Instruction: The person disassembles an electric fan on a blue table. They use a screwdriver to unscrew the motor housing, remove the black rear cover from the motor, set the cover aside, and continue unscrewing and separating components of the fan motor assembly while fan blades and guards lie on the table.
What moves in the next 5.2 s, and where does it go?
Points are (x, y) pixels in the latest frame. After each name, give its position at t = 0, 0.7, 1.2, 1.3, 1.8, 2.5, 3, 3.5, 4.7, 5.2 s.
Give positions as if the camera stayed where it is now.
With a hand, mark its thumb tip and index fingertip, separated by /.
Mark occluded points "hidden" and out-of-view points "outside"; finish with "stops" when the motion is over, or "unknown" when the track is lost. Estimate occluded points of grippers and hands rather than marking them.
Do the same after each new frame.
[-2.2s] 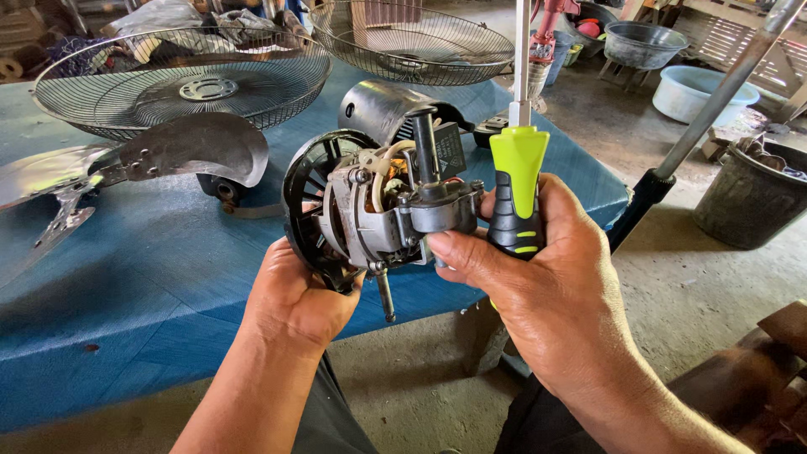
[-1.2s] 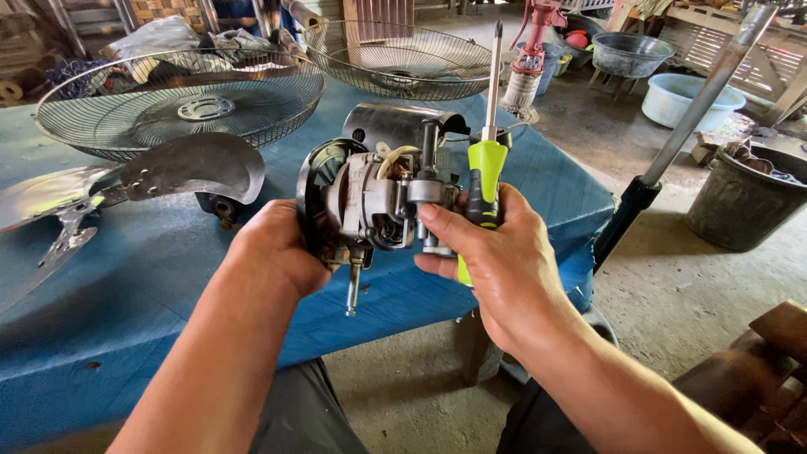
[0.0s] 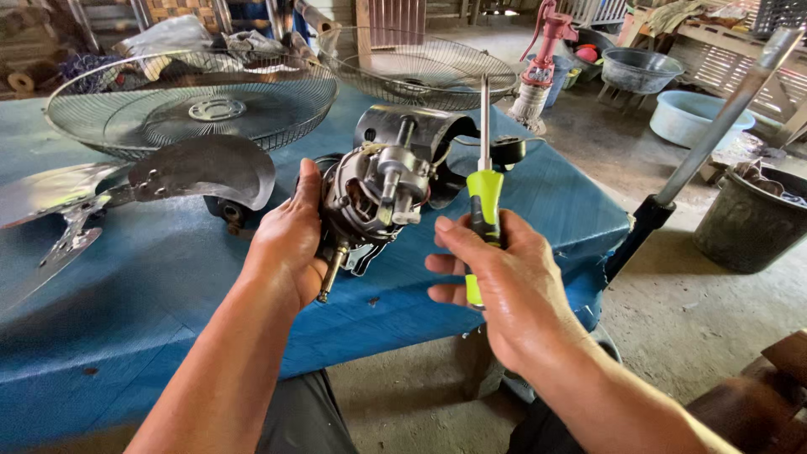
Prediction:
green and black screwdriver: (484, 193) (497, 176) (557, 216) (556, 229) (556, 237) (428, 176) (429, 171) (508, 297) (502, 287) (502, 294)
fan motor assembly: (373, 192) (380, 193) (370, 193) (367, 198) (376, 202) (375, 211) (370, 205) (369, 197) (392, 192) (393, 196)
left hand: (306, 163)/(342, 187) (313, 166)/(345, 193) (320, 151)/(336, 179) (334, 147)/(336, 167) (354, 154)/(341, 164) (359, 166)/(350, 179) (361, 155)/(355, 172) (357, 143)/(343, 173) (396, 140)/(375, 157) (399, 147)/(379, 160)
right hand: (444, 223)/(453, 236) (537, 205)/(530, 171) (636, 231)/(625, 206) (631, 244)/(620, 221) (619, 253)/(604, 229) (416, 211)/(430, 225) (414, 207)/(430, 215) (547, 331)/(538, 309) (531, 312)/(524, 286) (508, 313)/(513, 322)

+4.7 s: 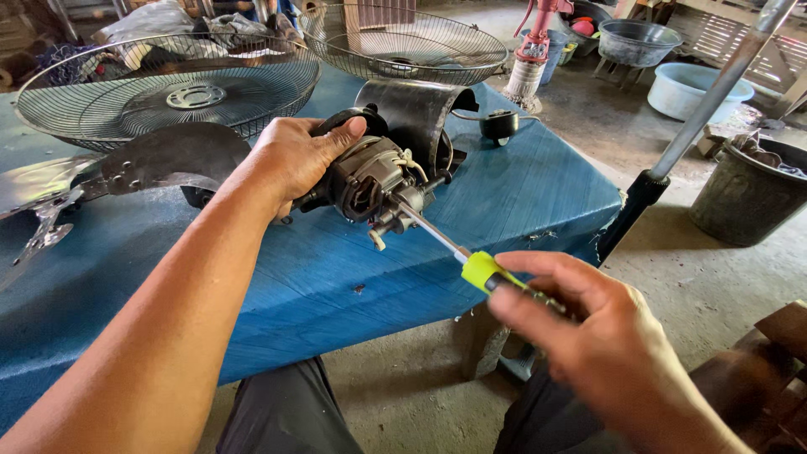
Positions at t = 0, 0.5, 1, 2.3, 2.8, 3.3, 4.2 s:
green and black screwdriver: (483, 271) (483, 279) (474, 290) (476, 286) (480, 287) (484, 285) (513, 289)
left hand: (369, 121)/(352, 141) (373, 129)/(356, 144) (375, 130)/(358, 140) (398, 202)/(395, 213) (394, 202)/(391, 210) stops
right hand: (511, 296)/(505, 270) (489, 298)/(496, 307) (464, 314)/(489, 316) (463, 304)/(468, 304) (481, 287)/(482, 288) (467, 311)/(486, 287) (477, 306)/(501, 288)

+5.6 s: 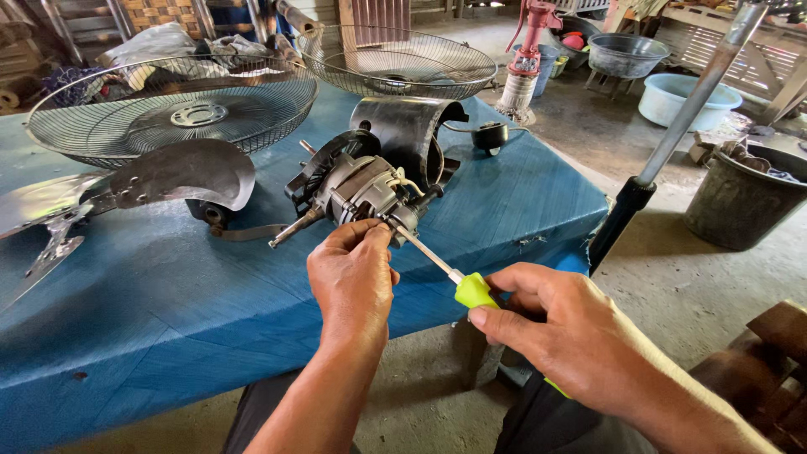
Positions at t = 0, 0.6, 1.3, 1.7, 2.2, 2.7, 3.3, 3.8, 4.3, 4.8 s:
green and black screwdriver: (475, 293) (479, 290) (480, 288) (486, 287) (517, 296) (492, 297) (484, 291) (482, 288) (482, 285) (491, 284)
left hand: (384, 225)/(390, 225) (389, 206)/(386, 224) (384, 216)/(389, 220) (395, 203)/(388, 226) (389, 209)/(389, 228) (382, 213)/(390, 225) (381, 218)/(392, 225) (384, 223)/(392, 224) (395, 223)/(397, 222) (394, 217)/(398, 223)
right hand: (476, 314)/(479, 310) (466, 302)/(487, 290) (468, 295)/(481, 292) (464, 317)/(499, 271) (499, 325)/(523, 295) (481, 317)/(496, 294) (470, 309)/(484, 291) (484, 320)/(506, 306) (489, 304)/(505, 309) (479, 283)/(495, 287)

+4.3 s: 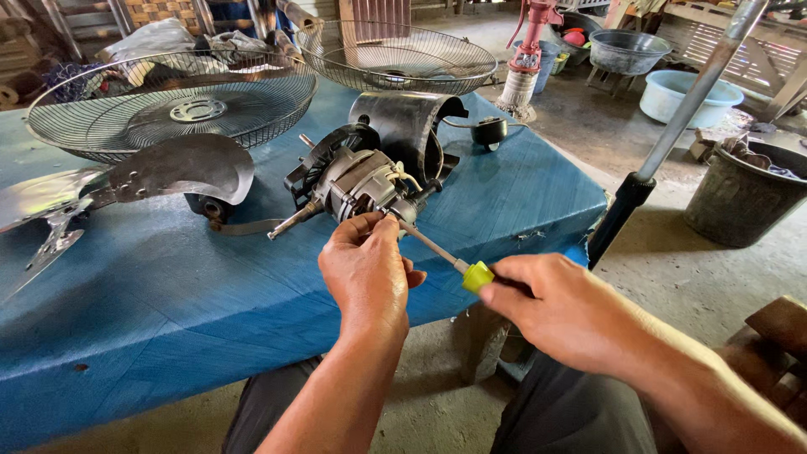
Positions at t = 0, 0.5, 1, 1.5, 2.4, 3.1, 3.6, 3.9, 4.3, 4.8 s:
green and black screwdriver: (478, 277) (487, 276) (486, 275) (467, 299) (510, 268) (457, 205) (447, 197) (452, 190) (449, 191) (446, 219)
left hand: (391, 216)/(393, 216) (390, 210)/(395, 216) (390, 201)/(391, 220) (383, 210)/(386, 218) (373, 209)/(378, 226) (315, 225)/(307, 227) (235, 252)/(219, 241) (271, 242)/(249, 221) (386, 212)/(338, 213) (346, 211)/(343, 194)
right hand: (484, 296)/(500, 302) (475, 275)/(491, 280) (468, 301)/(498, 265) (468, 327)/(489, 319) (488, 301)/(510, 276) (420, 222)/(430, 191) (411, 210)/(424, 194) (413, 200)/(425, 193) (408, 203)/(419, 199) (400, 219)/(417, 235)

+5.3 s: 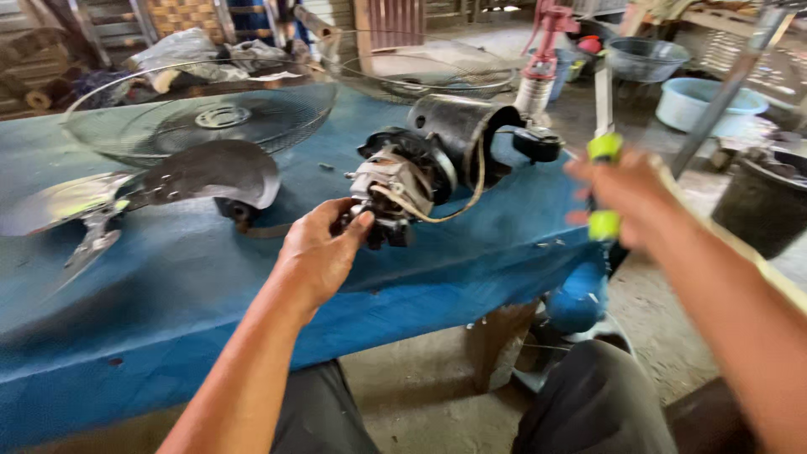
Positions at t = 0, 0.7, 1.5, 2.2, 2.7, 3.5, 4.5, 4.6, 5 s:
green and black screwdriver: (604, 151) (464, 119) (513, 223) (448, 253) (434, 251) (436, 226) (428, 223) (431, 225) (435, 225)
fan motor assembly: (396, 184) (368, 190) (370, 185) (378, 185) stops
black motor cover: (459, 129) (392, 117) (412, 120) stops
left hand: (369, 215)/(357, 204) (339, 224)/(332, 209) (333, 211)/(326, 197) (337, 215)/(332, 199) (338, 214)/(338, 205) (341, 217)/(339, 206) (377, 257)/(333, 205) (373, 260)/(332, 209) (346, 240)/(334, 211)
right hand: (566, 167)/(580, 160) (442, 138)/(440, 133) (535, 227)/(523, 212) (498, 267)/(476, 258) (475, 261)/(460, 257) (470, 258)/(474, 234) (456, 210)/(457, 218) (461, 205)/(452, 215) (453, 216)/(458, 220)

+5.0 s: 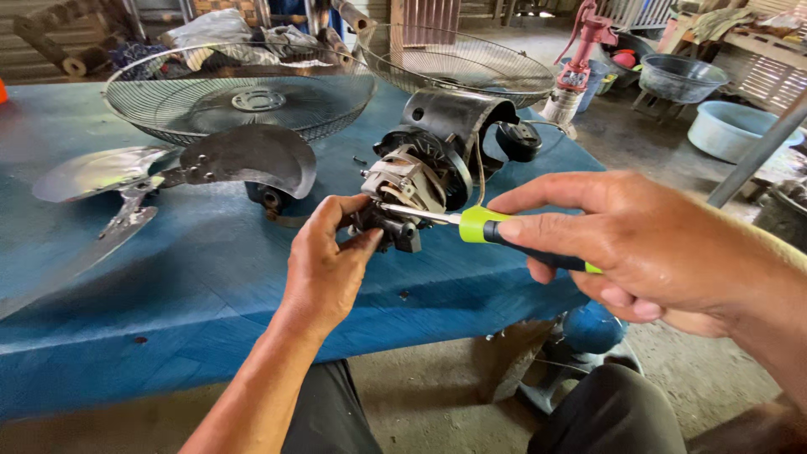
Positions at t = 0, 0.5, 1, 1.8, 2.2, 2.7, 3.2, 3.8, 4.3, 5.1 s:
green and black screwdriver: (479, 224) (482, 220) (468, 207) (475, 218) (472, 227) (466, 216) (448, 203) (449, 210) (446, 206) (473, 219)
left hand: (378, 231)/(368, 201) (373, 237)/(370, 195) (371, 226)/(369, 188) (389, 245)/(362, 150) (389, 240)/(372, 152) (391, 235)/(366, 152) (389, 235)/(365, 149) (391, 242)/(367, 153) (372, 210)/(359, 211) (438, 204)/(454, 225)
right hand: (503, 217)/(502, 222) (515, 236)/(513, 219) (515, 209)/(496, 180) (515, 228)/(495, 209) (499, 225)/(486, 211) (468, 219)/(467, 203) (467, 198)/(457, 172) (460, 256)/(449, 201) (489, 237)/(462, 135) (510, 262)/(517, 204)

